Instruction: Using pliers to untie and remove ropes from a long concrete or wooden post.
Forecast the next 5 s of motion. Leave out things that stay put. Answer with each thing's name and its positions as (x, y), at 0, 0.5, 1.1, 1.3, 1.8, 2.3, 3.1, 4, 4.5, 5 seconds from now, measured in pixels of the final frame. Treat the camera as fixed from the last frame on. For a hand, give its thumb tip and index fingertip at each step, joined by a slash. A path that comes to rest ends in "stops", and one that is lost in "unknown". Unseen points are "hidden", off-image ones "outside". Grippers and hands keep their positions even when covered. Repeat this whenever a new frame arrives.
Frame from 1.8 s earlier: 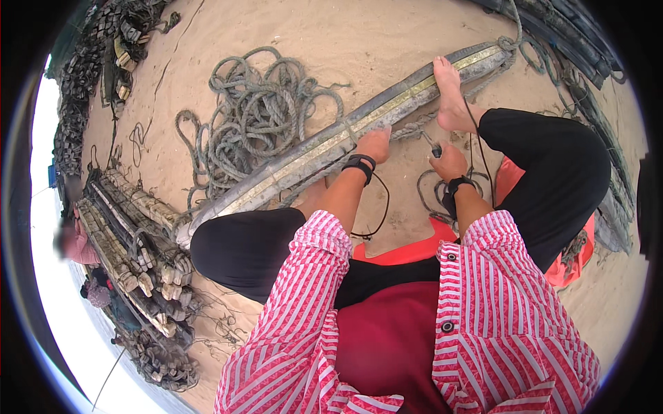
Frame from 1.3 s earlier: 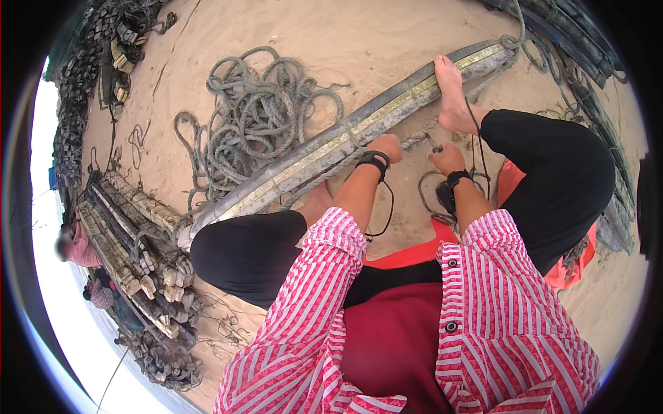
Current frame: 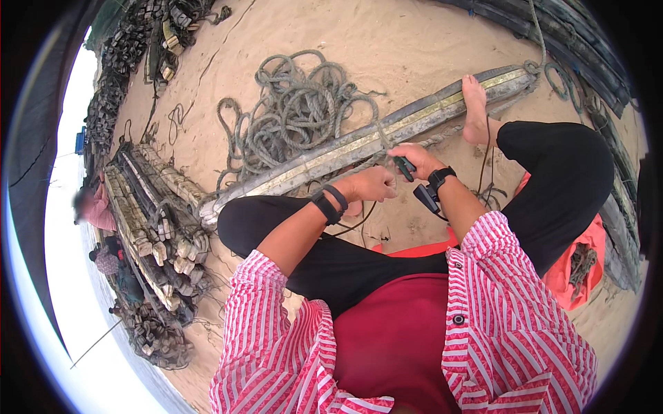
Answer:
long grey weathered post: (365, 142) (365, 142) (365, 142) (365, 142) (353, 137) (366, 136) (370, 129) (386, 122) stops
green-handled pliers: (400, 161) (435, 100) (414, 153) (411, 143) (398, 111) (405, 112) (412, 142) (431, 47) (436, 37) (413, 48)
thick grey rope: (430, 142) (430, 142) (430, 142) (411, 131) (371, 110) (378, 102) (407, 98) stops
thin grey twine piece: (385, 155) (382, 141) (378, 201) (376, 226) hidden hidden hidden hidden hidden hidden
thin grey twine piece: hidden hidden hidden hidden (385, 150) (380, 145) (369, 122) (371, 97) (417, 61) (416, 172)
left hand: (396, 194)/(387, 194) (397, 155)/(388, 160) (417, 222)/(421, 214) (411, 186)/(412, 175) (365, 129)/(359, 116) (359, 123)/(355, 118) (359, 113)/(357, 99) (363, 66)/(370, 62) (414, 145)/(423, 139) (364, 123)/(365, 118)
right hand: (390, 150)/(392, 152) (419, 101)/(423, 99) (419, 161)/(423, 154) (410, 161)/(414, 155) (406, 124)/(408, 117) (417, 116)/(419, 110) (428, 147)/(422, 141) (438, 65)/(438, 51) (433, 50)/(442, 40) (414, 70)/(410, 56)

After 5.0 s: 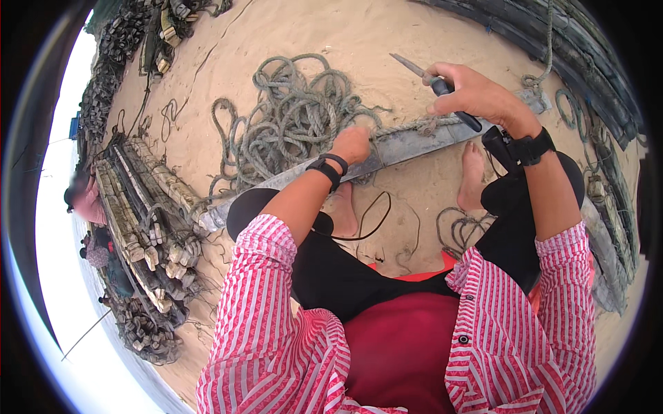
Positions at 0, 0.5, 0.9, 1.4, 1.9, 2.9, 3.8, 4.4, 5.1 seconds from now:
long grey weathered post: (381, 148) (381, 148) (381, 148) (381, 148) (381, 148) (381, 148) (330, 156) (346, 148) (335, 71)
green-handled pliers: (435, 82) (445, 76) (458, 59) (495, 36) (549, 71) (509, 67) (515, 105) (474, 127) (432, 118)
thick grey rope: (404, 128) (404, 128) (404, 128) (404, 128) (404, 128) (438, 89) (490, 158) (478, 183) (418, 155)
thin grey twine piece: (373, 145) (382, 133) (393, 117) (322, 69) (515, 173) (425, 160) stops
short reddish-grey rope scrap: (427, 126) (427, 126) (427, 126) (427, 126) (427, 126) (476, 92) hidden hidden hidden
left hand: (367, 143)/(368, 137) (391, 130)/(384, 112) (401, 85)/(404, 76) outside (473, 213)/(478, 209) (390, 97)/(382, 90) (307, 160)/(319, 164) (301, 161)/(312, 169) (337, 79)/(332, 78)
right hand: (434, 110)/(429, 88) (442, 100)/(435, 81) (452, 82)/(447, 64) (483, 38)/(484, 35) (533, 53)/(528, 44) (502, 73)/(499, 72) (502, 91)/(504, 90) (472, 140)/(473, 133) (408, 104)/(412, 98)

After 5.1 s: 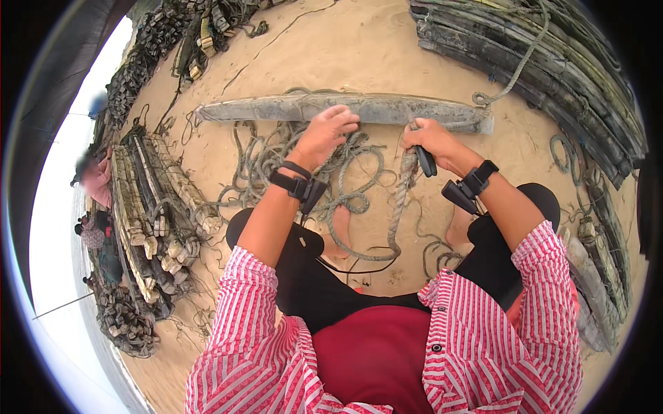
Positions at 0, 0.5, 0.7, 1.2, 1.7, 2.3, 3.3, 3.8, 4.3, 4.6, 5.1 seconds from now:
long grey weathered post: (347, 107) (355, 89) stops
green-handled pliers: (422, 153) (468, 109) (453, 130) (462, 115) (432, 127) (422, 135) (404, 134) (421, 154) (442, 134) (431, 134) (445, 128)
thick grey rope: (405, 181) (378, 125) (393, 117) (417, 132) (405, 133) (399, 137) (401, 151) (380, 131) (413, 141) (405, 141) (390, 139)
short reddish-grey rope scrap: hidden (387, 109) (400, 102) (425, 122) (415, 118) (408, 113) (409, 106) (388, 112) (420, 137) (413, 141) (393, 137)
left hand: (347, 113)/(344, 112) (380, 123)/(387, 129) (389, 115)/(400, 123) (415, 144)/(423, 135) (395, 133)/(411, 129) (386, 121)/(405, 128) (388, 116)/(406, 120) (380, 115)/(389, 124) (414, 145)/(412, 148) (411, 152)/(399, 134) (388, 125)/(395, 131)
right hand: (403, 140)/(407, 135) (459, 97)/(453, 97) (445, 129)/(442, 122) (451, 120)/(453, 113) (423, 132)/(429, 123) (414, 139)/(411, 123) (404, 143)/(404, 125) (411, 164)/(416, 157) (425, 129)/(430, 129) (419, 144)/(421, 134) (433, 123)/(432, 118)

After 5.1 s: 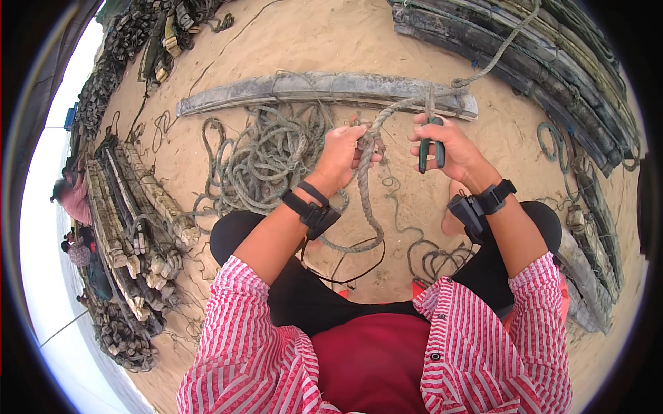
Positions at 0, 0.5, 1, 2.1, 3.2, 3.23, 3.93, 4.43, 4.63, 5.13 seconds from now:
green-handled pliers: (431, 129) (409, 143) (409, 157) (416, 163) (424, 157) (424, 157) (416, 155) (412, 153) stops
thick grey rope: (368, 143) (383, 154) (386, 159) (375, 141) (387, 126) (387, 123) (384, 120) (373, 122) (378, 120) (367, 129)
short reddish-grey rope scrap: (371, 140) (373, 140) (382, 148) (381, 149) (393, 127) (392, 124) (386, 125) (385, 137) (388, 133) (371, 129)
left hand: (364, 127)/(373, 132) (325, 100)/(332, 111) (376, 138)/(395, 161) (389, 157)/(378, 148) (402, 144)/(404, 137) (402, 143)/(404, 138) (387, 137)/(374, 126) (367, 116)/(376, 134) (373, 116)/(377, 132) (354, 99)/(374, 111)
right hand: (418, 125)/(415, 117) (393, 155)/(396, 144) (396, 170)/(398, 156) (425, 182)/(416, 153) (439, 174)/(410, 158) (438, 174)/(409, 158) (416, 175)/(413, 144) (410, 173)/(407, 145) (410, 172)/(409, 145) (418, 172)/(393, 156)

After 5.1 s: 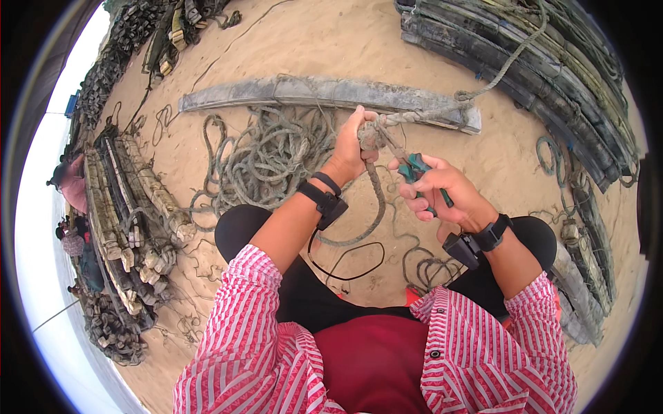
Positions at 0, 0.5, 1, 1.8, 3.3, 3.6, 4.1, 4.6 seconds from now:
green-handled pliers: (411, 167) (430, 147) (428, 155) (424, 171) (425, 161) (424, 144) (445, 160) (433, 142)
thick grey rope: (370, 137) (391, 117) (381, 129) (386, 153) (383, 132) (404, 145) (392, 156) (389, 133)
short reddish-grey rope scrap: (375, 137) (402, 119) (391, 136) (397, 155) (397, 126) (407, 140) (411, 156) (407, 152)
left hand: (359, 106)/(378, 119) (396, 99)/(400, 117) (391, 144)/(391, 133) (395, 178)/(391, 163) (367, 140)/(373, 126) (387, 153)/(397, 145) (385, 167)/(400, 155) (382, 130)/(401, 135)
right hand: (419, 182)/(396, 164) (432, 167)/(418, 143) (436, 172)/(426, 137) (432, 182)/(418, 153) (435, 174)/(408, 157) (428, 163)/(421, 141) (459, 177)/(440, 153) (423, 157)/(422, 122)

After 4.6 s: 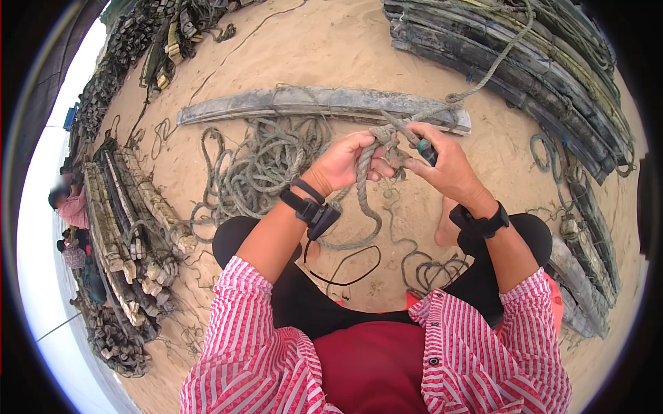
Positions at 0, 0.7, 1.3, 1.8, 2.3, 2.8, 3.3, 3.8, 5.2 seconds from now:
green-handled pliers: (422, 146) (416, 148) (426, 156) (416, 179) (434, 168) (427, 171) (411, 166) (406, 172) (527, 335)
thick grey rope: (379, 140) (366, 145) (382, 162) (386, 173) (361, 140) (373, 132) (375, 138) (384, 150) (400, 133)
short reddish-grey rope scrap: (397, 157) (387, 139) (405, 166) (399, 174) (399, 129) (406, 142) (395, 140) (398, 154) (533, 322)
left hand: (372, 138)/(391, 141) (374, 128)/(384, 140) (395, 168)/(395, 165) (384, 192)/(390, 193) (327, 164)/(325, 162) (370, 153)/(362, 161) (370, 154)/(358, 152) (368, 166)/(364, 163) (394, 142)/(385, 140)
right hand: (412, 162)/(410, 127) (410, 154)/(408, 130) (439, 157)/(416, 137) (413, 191)/(405, 177) (435, 180)/(416, 165) (428, 186)/(420, 170) (414, 178)/(409, 152) (398, 182)/(398, 166) (537, 330)/(534, 328)

